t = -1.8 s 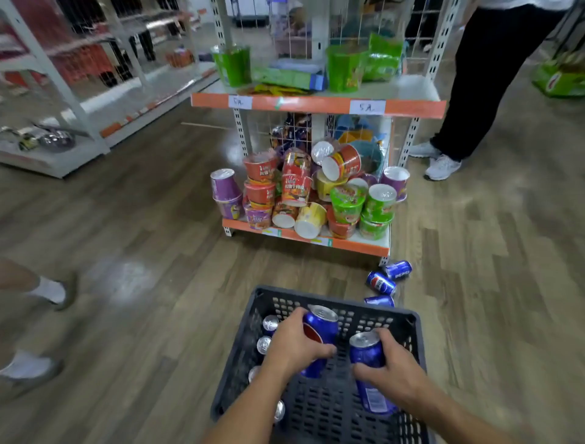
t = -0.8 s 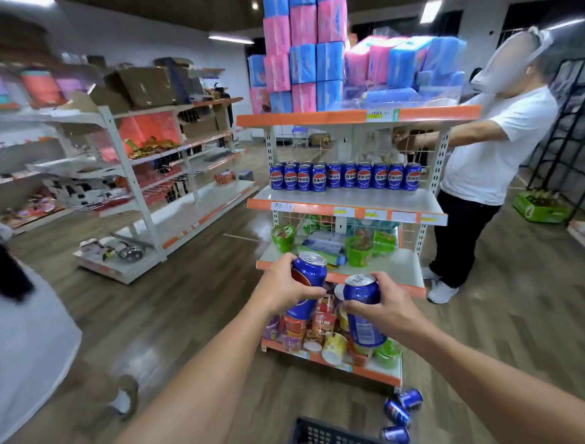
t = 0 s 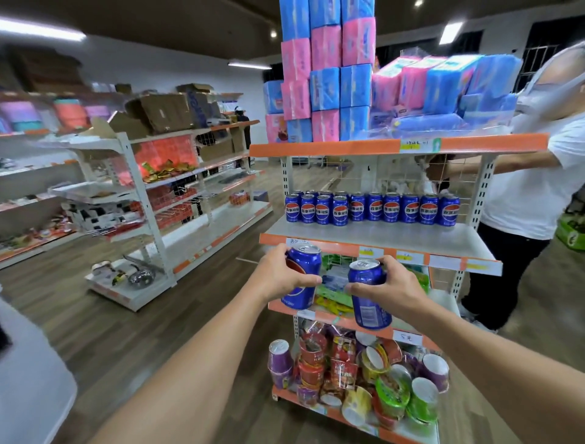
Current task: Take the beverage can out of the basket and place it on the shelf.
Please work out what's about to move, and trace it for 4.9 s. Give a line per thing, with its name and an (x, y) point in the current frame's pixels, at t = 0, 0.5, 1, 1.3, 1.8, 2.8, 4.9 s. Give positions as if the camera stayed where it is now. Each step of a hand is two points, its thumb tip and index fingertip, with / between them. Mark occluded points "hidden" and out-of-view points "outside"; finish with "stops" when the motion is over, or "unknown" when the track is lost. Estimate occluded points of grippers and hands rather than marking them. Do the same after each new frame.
blue Pepsi can: (302, 276) (293, 235) (303, 234) (307, 225) (323, 207) (343, 199) (358, 207)
blue Pepsi can: (369, 293) (334, 255) (335, 253) (342, 243) (350, 222) (366, 209) (376, 211)
left hand: (322, 281)/(300, 255) (307, 242)/(299, 227) (317, 242)/(311, 226) (320, 232)/(313, 216) (331, 215)/(332, 197) (351, 205)/(348, 190) (360, 209)/(357, 198)
right hand: (346, 286)/(367, 272) (318, 250)/(339, 242) (320, 247)/(343, 239) (327, 236)/(351, 228) (338, 216)/(362, 211) (357, 205)/(377, 199) (378, 214)/(378, 204)

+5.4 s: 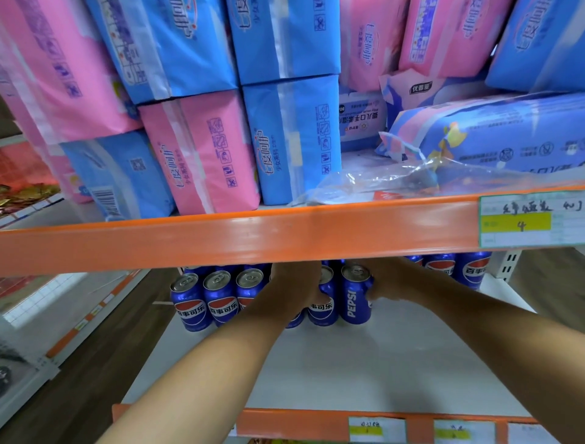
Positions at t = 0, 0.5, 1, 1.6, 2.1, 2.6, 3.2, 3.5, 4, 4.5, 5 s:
left hand: (331, 299)/(314, 264) (330, 300)/(314, 262) (329, 298)/(312, 260) (324, 300)/(310, 257) (297, 296)/(296, 254) (338, 294)/(333, 257) outside/(495, 431) outside unknown
right hand: (369, 300)/(350, 262) (354, 307)/(358, 276) (338, 297)/(353, 266) (338, 299)/(357, 269) (342, 299)/(360, 269) (370, 317)/(392, 295) outside outside unknown

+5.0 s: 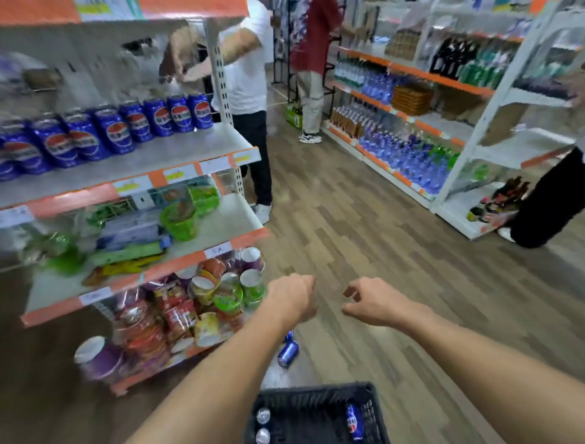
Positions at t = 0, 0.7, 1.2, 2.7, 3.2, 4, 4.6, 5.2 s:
blue Pepsi can: (355, 421) (355, 421) (355, 421) (352, 426) (345, 425) outside outside (322, 439)
left hand: (313, 300)/(308, 288) (285, 373)/(271, 355) outside outside outside outside outside outside
right hand: (344, 304)/(346, 292) (323, 375)/(323, 361) (360, 438)/(352, 422) (353, 436)/(349, 426) (343, 437)/(337, 429) outside outside outside/(308, 422)

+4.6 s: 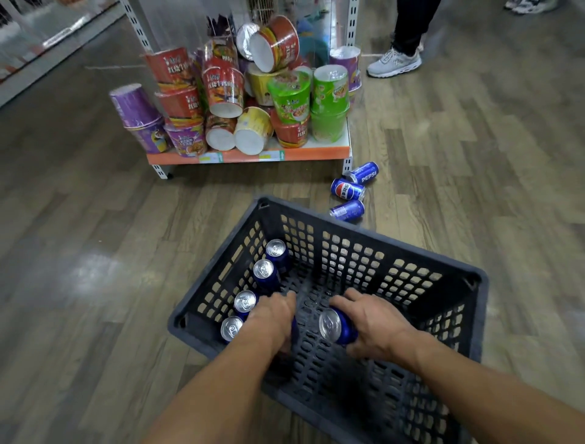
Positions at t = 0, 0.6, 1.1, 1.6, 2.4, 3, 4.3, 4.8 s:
blue Pepsi can: (292, 331) outside hidden hidden hidden outside outside outside
blue Pepsi can: (338, 326) outside hidden hidden hidden outside outside outside
left hand: (285, 339)/(285, 295) outside unknown

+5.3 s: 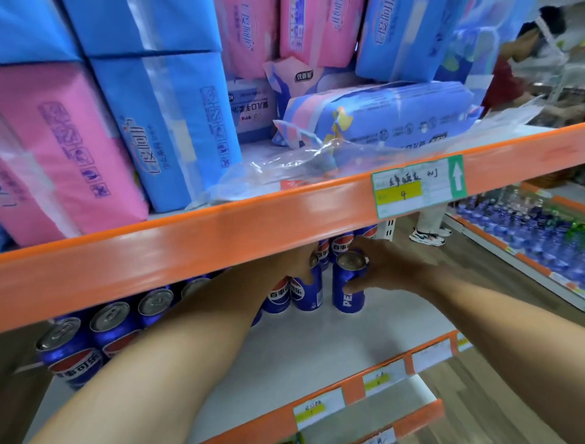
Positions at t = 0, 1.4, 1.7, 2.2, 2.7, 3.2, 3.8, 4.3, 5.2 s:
blue Pepsi can: (349, 282) (332, 264) (332, 263) (335, 262) (333, 267) stops
left hand: (305, 279)/(310, 255) (316, 269)/(292, 238) (318, 266)/(294, 241) (315, 272)/(290, 234) (287, 279)/(288, 233) (413, 300)/(437, 294) outside unknown
right hand: (348, 292)/(345, 255) (339, 283)/(335, 246) (334, 279)/(333, 244) (336, 283)/(338, 246) (375, 285)/(380, 253) (478, 363)/(481, 335) outside unknown

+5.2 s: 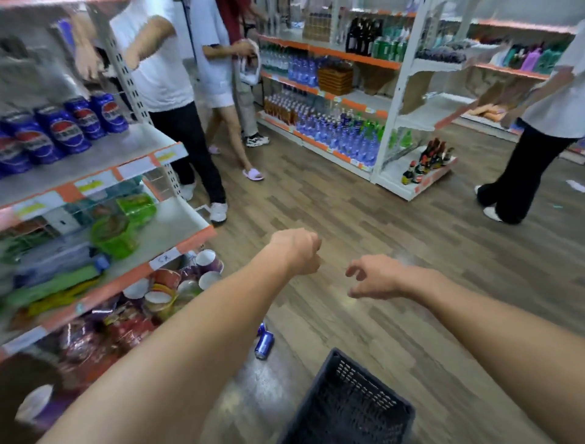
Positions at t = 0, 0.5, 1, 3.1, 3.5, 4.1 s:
left hand: (316, 257)/(315, 244) (292, 360)/(278, 353) outside/(264, 441) unknown
right hand: (347, 292)/(346, 272) (352, 355)/(334, 334) (347, 433)/(323, 408) outside outside outside

